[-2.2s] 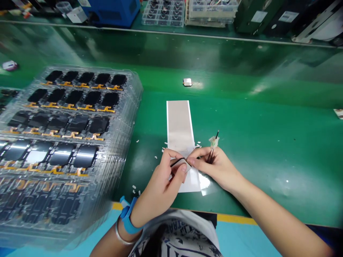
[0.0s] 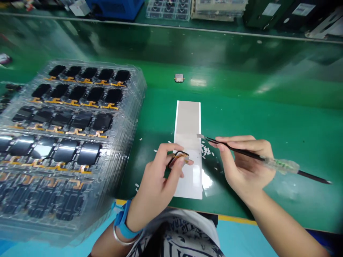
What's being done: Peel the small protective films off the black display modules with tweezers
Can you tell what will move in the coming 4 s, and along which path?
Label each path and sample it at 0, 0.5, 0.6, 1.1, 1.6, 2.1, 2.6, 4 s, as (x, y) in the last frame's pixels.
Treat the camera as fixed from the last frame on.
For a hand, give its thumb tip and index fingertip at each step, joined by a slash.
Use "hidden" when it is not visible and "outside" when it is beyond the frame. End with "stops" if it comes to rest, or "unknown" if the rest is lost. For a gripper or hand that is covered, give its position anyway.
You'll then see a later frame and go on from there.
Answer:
black tweezers with tape wrap: (260, 158) (278, 151) (286, 152) (247, 183) (244, 182) (243, 180) (243, 180) (252, 157)
black display module with orange flex cable: (177, 160) (181, 163) (182, 164) (182, 163) (182, 165) (183, 165) (183, 165) (179, 166)
small gray film patch: (200, 136) (204, 143) (209, 146) (185, 166) (185, 168) (186, 167) (187, 167) hidden
left hand: (183, 159)/(185, 154) (186, 158)/(183, 158) (186, 158)/(183, 157) (179, 159)/(185, 156) (181, 160)/(187, 160) (182, 159)/(188, 161) (183, 160)/(187, 162) (181, 169)/(186, 165)
right hand: (217, 146)/(229, 146) (235, 145)/(248, 146) (244, 146)/(256, 148) (220, 170)/(230, 174) (217, 170)/(227, 173) (218, 170)/(226, 172) (216, 170)/(226, 172) (222, 157)/(223, 157)

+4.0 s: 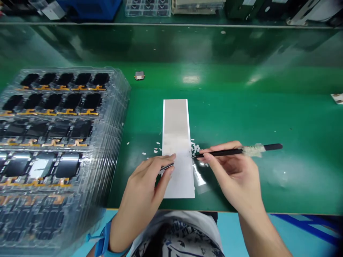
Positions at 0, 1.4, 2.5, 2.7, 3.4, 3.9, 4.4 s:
black tweezers with tape wrap: (237, 151) (260, 175) (302, 193) (283, 190) (270, 203) (266, 199) (265, 201)
black display module with orange flex cable: (167, 167) hidden (197, 175) (193, 171) (192, 168) stops
left hand: (169, 170)/(174, 165) (213, 192)/(216, 189) (204, 176)/(214, 173) (202, 173)/(210, 166) (197, 174)/(204, 148) (195, 172)/(203, 147) (193, 171)/(202, 147)
right hand: (209, 154)/(210, 153) (229, 167)/(234, 169) (258, 175)/(277, 181) (244, 177)/(260, 182) (220, 182)/(241, 189) (218, 180)/(237, 185) (218, 181)/(237, 185)

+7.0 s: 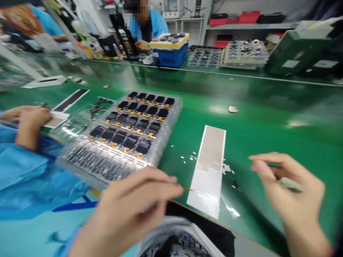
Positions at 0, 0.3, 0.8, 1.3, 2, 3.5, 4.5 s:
black tweezers with tape wrap: (287, 182) (252, 196) (234, 194) (226, 191) (230, 190) (248, 167) (244, 174)
black display module with orange flex cable: (174, 188) (217, 173) (212, 168) (212, 170) (209, 172) (212, 170) (212, 171)
left hand: (164, 190)/(182, 187) (225, 174)/(216, 172) (218, 169)/(220, 172) (218, 171)/(221, 175) (216, 172)/(217, 175) (218, 171)/(215, 173) (216, 169)/(215, 172)
right hand: (255, 166)/(259, 164) (226, 179)/(227, 173) (227, 173)/(225, 169) (224, 171)/(220, 169) (226, 170)/(223, 170) (224, 167)/(220, 176) (217, 170)/(218, 175)

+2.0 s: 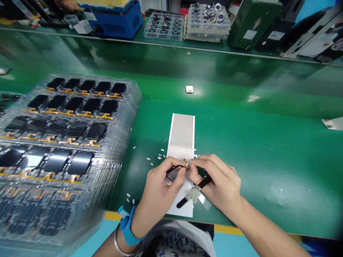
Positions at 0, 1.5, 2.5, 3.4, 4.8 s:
black tweezers with tape wrap: (198, 188) (213, 160) (210, 167) (211, 191) (214, 172)
black display module with orange flex cable: (175, 172) (177, 172) (178, 171) (179, 166) (177, 170)
left hand: (184, 168)/(185, 172) (184, 170)/(182, 172) (182, 169)/(182, 170) (180, 165)/(181, 165) (181, 165)/(180, 170)
right hand: (193, 165)/(190, 166) (187, 167)/(187, 175) (182, 170)/(185, 174) (192, 169)/(189, 170) (184, 170)/(189, 176)

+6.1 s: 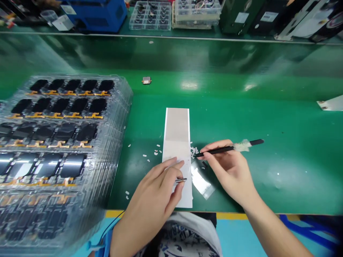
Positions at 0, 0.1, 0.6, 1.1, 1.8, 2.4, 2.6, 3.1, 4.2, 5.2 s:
black tweezers with tape wrap: (228, 148) (224, 146) (204, 148) (229, 153) (227, 168) (229, 171) (228, 170) (245, 172) (252, 170) (273, 176)
black display module with orange flex cable: (180, 181) (175, 186) (174, 182) (175, 176) (171, 166) (173, 164) (173, 164) (170, 170) (199, 171) (194, 172)
small gray film patch: hidden hidden hidden (181, 152) (176, 165) (177, 165) (178, 165) (169, 169) hidden hidden
left hand: (179, 182)/(182, 183) (175, 187)/(179, 188) (172, 184)/(176, 185) (172, 177)/(176, 179) (169, 158)/(174, 156) (171, 161)/(174, 159) (172, 160)/(175, 160) (179, 162)/(172, 162) (200, 185)/(207, 185) (200, 173)/(204, 170)
right hand: (206, 152)/(205, 151) (200, 152)/(200, 151) (184, 153)/(188, 150) (202, 153)/(211, 151) (206, 164)/(214, 163) (205, 165)/(214, 166) (205, 165)/(214, 165) (221, 166)/(230, 166) (224, 166)/(232, 165) (242, 169)/(256, 170)

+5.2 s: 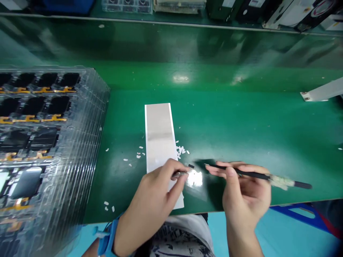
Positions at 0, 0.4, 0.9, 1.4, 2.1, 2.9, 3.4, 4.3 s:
black tweezers with tape wrap: (257, 175) (269, 219) (265, 218) (240, 218) (234, 197) (230, 194) (227, 202) (187, 183)
black display module with orange flex cable: (178, 174) (169, 177) (166, 175) (164, 172) (163, 167) (164, 166) (163, 166) (158, 167)
left hand: (184, 175)/(188, 172) (177, 177)/(189, 165) (177, 172)/(186, 165) (167, 172)/(178, 144) (166, 174)/(172, 141) (167, 169)/(173, 140) (166, 171)/(172, 140) (158, 170)/(163, 138)
right hand: (227, 168)/(241, 169) (213, 197)/(240, 211) (217, 193)/(239, 203) (194, 190)/(211, 206) (191, 179)/(206, 184) (192, 177)/(205, 182) (188, 181)/(199, 190) (169, 169)/(169, 168)

